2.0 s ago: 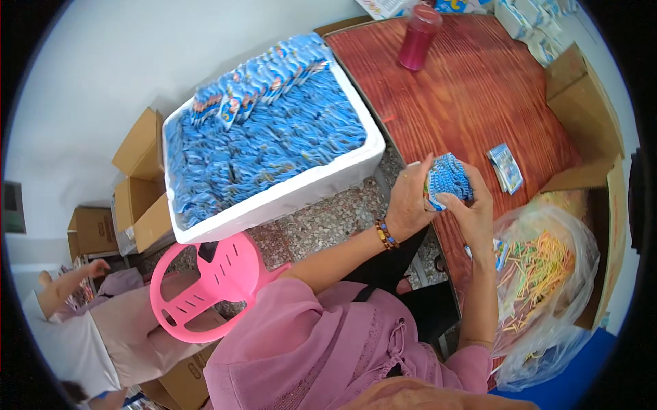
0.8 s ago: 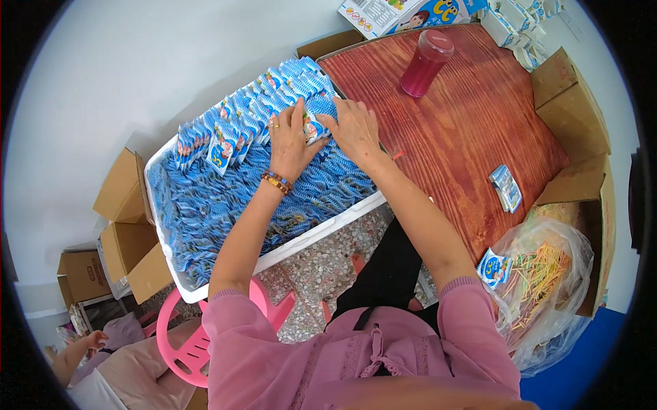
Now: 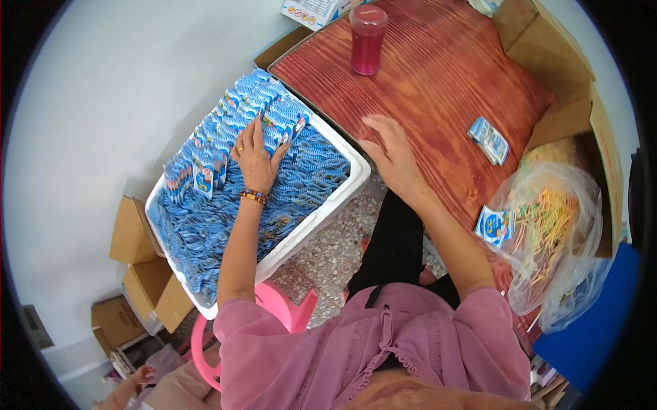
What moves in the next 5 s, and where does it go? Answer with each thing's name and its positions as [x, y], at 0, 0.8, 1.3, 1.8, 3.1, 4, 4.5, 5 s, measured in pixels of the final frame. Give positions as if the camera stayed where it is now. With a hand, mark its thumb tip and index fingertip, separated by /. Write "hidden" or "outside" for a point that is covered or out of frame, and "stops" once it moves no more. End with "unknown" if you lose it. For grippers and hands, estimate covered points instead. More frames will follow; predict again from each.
blue and white candy packet: [495, 227] [495, 227] [495, 227] [489, 227] [516, 231] [514, 235] [508, 237] [504, 234]
left hand: [290, 145]/[260, 118] [267, 151]/[236, 135] [474, 219]/[481, 203] [476, 225]/[482, 203] [510, 212]/[509, 217] [508, 214]/[508, 221] [501, 218]/[503, 222] [497, 216]/[499, 219]
right hand: [368, 144]/[370, 121] [438, 231]/[438, 221] [507, 226]/[515, 223] [497, 223]/[503, 220] [519, 237]/[515, 238] [550, 236]/[552, 236] [543, 228]/[548, 234] [542, 239]/[539, 238]

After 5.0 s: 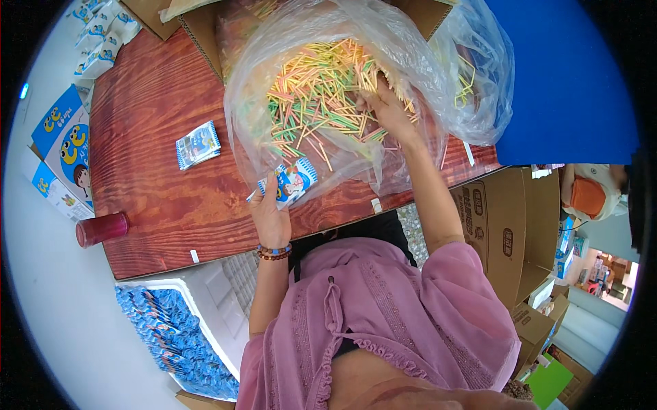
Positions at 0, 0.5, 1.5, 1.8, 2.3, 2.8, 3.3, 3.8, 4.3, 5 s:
blue and white candy packet: [291, 181] [293, 182] [304, 160] [300, 164] [290, 166] [266, 161] [213, 175] [206, 156] stops
blue and white candy packet: hidden hidden [263, 211] [263, 211] [263, 211] [263, 211] [263, 211] [263, 211] [253, 199] [257, 189]
bunch of candy sticks: [368, 79] [356, 108] [354, 120] [338, 134] [316, 151] hidden hidden hidden hidden hidden
left hand: [268, 179]/[275, 176] [272, 180]/[277, 174] [280, 159]/[289, 156] [279, 160]/[286, 154] [266, 162]/[280, 152] [244, 166]/[259, 147] [206, 193]/[209, 174] [236, 195]/[222, 187] [272, 191]/[259, 191] [258, 177]/[256, 170]
right hand: [363, 95]/[362, 96] [347, 112]/[345, 109] [363, 111]/[346, 104] [347, 125]/[335, 123] [301, 162]/[297, 128] [278, 181]/[277, 128] [229, 159]/[236, 163] [214, 140]/[219, 133] [285, 173]/[286, 161] [292, 163]/[289, 163]

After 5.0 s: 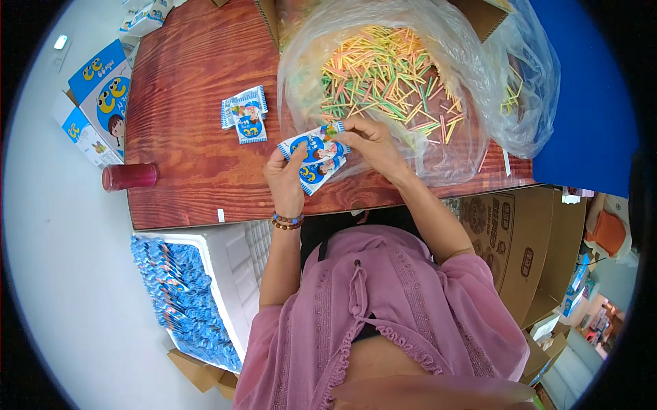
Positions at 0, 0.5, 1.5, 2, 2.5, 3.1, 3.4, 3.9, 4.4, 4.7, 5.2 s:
blue and white candy packet: [311, 143] [333, 145] [337, 148] [331, 150] [327, 151] [333, 152] [330, 153] [339, 154] [342, 156] [338, 153] [357, 130]
bunch of candy sticks: hidden hidden hidden hidden hidden hidden hidden [392, 64] [398, 85] [397, 95] [414, 100]
left hand: [303, 145]/[301, 139] [306, 145]/[315, 144] [306, 151]/[319, 151] [304, 152]/[316, 152] [303, 154]/[315, 152] [307, 152]/[318, 150] [304, 153]/[316, 152] [313, 152]/[321, 150] [316, 154]/[323, 150] [312, 152]/[322, 150] [327, 131]/[339, 132]
right hand: [339, 137]/[336, 137] [350, 140]/[352, 142] [392, 56]/[390, 52] [351, 46]/[357, 39] [358, 40]/[359, 41] [342, 44]/[347, 37] [360, 40]/[357, 35] [391, 72]/[386, 63] [389, 93]/[386, 88] [391, 97]/[391, 93] [420, 91]/[406, 80]

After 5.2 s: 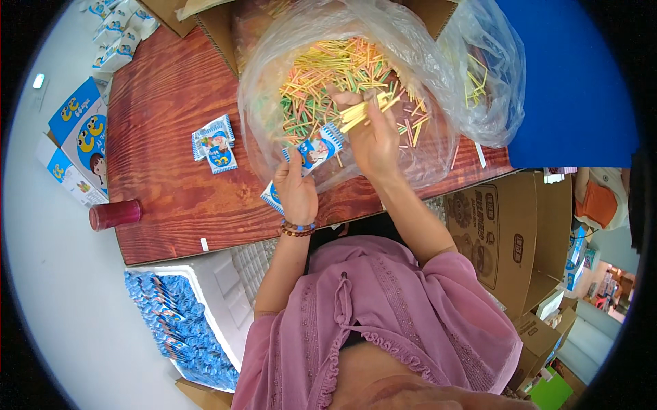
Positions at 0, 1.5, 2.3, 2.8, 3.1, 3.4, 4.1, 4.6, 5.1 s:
blue and white candy packet: [316, 149] [282, 143] [270, 160] [220, 158] stops
blue and white candy packet: [272, 197] [272, 197] [272, 197] [272, 197] [272, 197] [277, 185] [269, 177] [268, 175] [282, 171]
left hand: [290, 153]/[301, 153] [266, 155]/[277, 137] [260, 165]/[250, 151] [220, 159]/[204, 153] [226, 171]/[209, 166] [281, 188]/[267, 186] [270, 185]/[264, 184] [264, 175]/[264, 171] [270, 167]/[275, 164]
right hand: [372, 100]/[357, 92] [308, 126]/[290, 103] [287, 150]/[281, 148] [229, 138]/[238, 139] [277, 140]/[281, 138] [307, 162]/[312, 159] [291, 162]/[289, 148] [297, 159]/[298, 159] [305, 155]/[305, 158]

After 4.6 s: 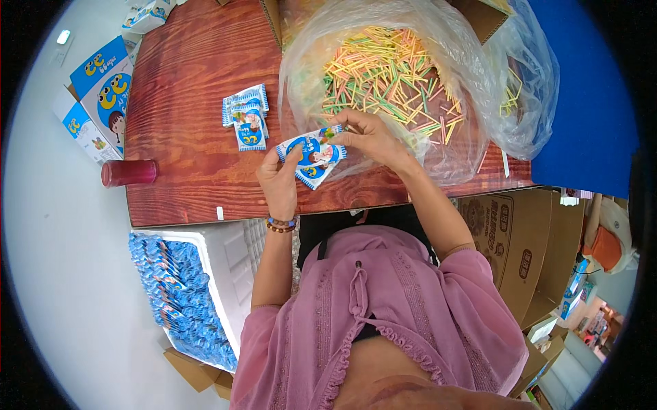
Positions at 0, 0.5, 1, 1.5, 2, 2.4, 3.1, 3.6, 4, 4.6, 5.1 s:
blue and white candy packet: [309, 145] [328, 141] [340, 140] [338, 138] [325, 139] [325, 142] [327, 143] [339, 144] [339, 143] [345, 143] [364, 123]
bunch of candy sticks: hidden hidden hidden hidden hidden hidden [390, 38] [393, 89] [403, 89] [393, 107] [404, 98]
left hand: [296, 149]/[296, 144] [303, 141]/[309, 139] [302, 139]/[313, 138] [296, 144]/[311, 146] [294, 149]/[308, 149] [296, 148]/[310, 150] [297, 149]/[310, 150] [302, 148]/[316, 149] [303, 148]/[315, 150] [304, 148]/[316, 150] [323, 130]/[334, 129]
right hand: [333, 136]/[334, 137] [342, 135]/[340, 138] [344, 166]/[343, 158] [376, 94]/[376, 90] [357, 59]/[356, 48] [363, 61]/[362, 47] [387, 51]/[385, 43] [383, 98]/[381, 91] [387, 99]/[387, 90] [388, 104]/[388, 102] [415, 86]/[392, 76]

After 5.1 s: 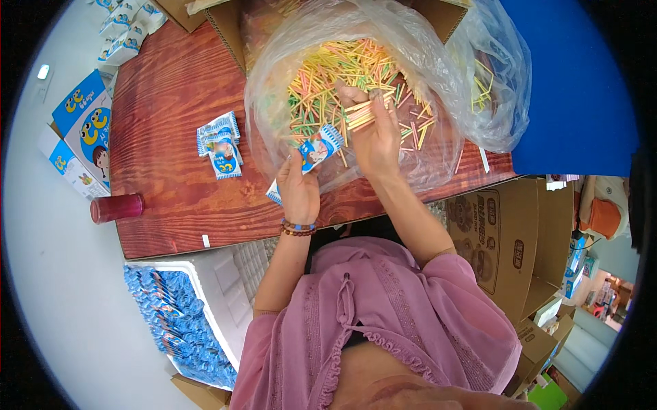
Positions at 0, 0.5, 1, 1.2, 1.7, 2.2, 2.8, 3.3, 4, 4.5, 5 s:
blue and white candy packet: [317, 150] [314, 151] [296, 152] [288, 153] [283, 163] [276, 166] [263, 164] [224, 160] stops
blue and white candy packet: [275, 193] [275, 193] [275, 193] [275, 193] [275, 193] [275, 193] [275, 193] [275, 193] [290, 180] [279, 174] [291, 172]
bunch of candy sticks: [366, 112] [348, 127] hidden hidden hidden hidden hidden hidden hidden hidden hidden
single candy stick: hidden hidden hidden hidden [349, 130] [279, 148] hidden hidden hidden hidden hidden
left hand: [292, 152]/[303, 150] [293, 151]/[303, 145] [275, 152]/[288, 137] [266, 158]/[279, 144] [262, 170]/[274, 159] [253, 174]/[268, 158] [250, 178]/[253, 161] [233, 181]/[222, 176] [285, 189]/[272, 190] [271, 181]/[264, 177] [282, 172]/[285, 167]
right hand: [376, 98]/[352, 91] [357, 118]/[340, 103] [306, 150]/[299, 115] [334, 124]/[331, 109] [348, 124]/[353, 122] [283, 154]/[281, 148] [267, 166]/[271, 157] [223, 145]/[220, 136] [302, 165]/[302, 149] [299, 156]/[297, 155] [307, 162]/[309, 163]

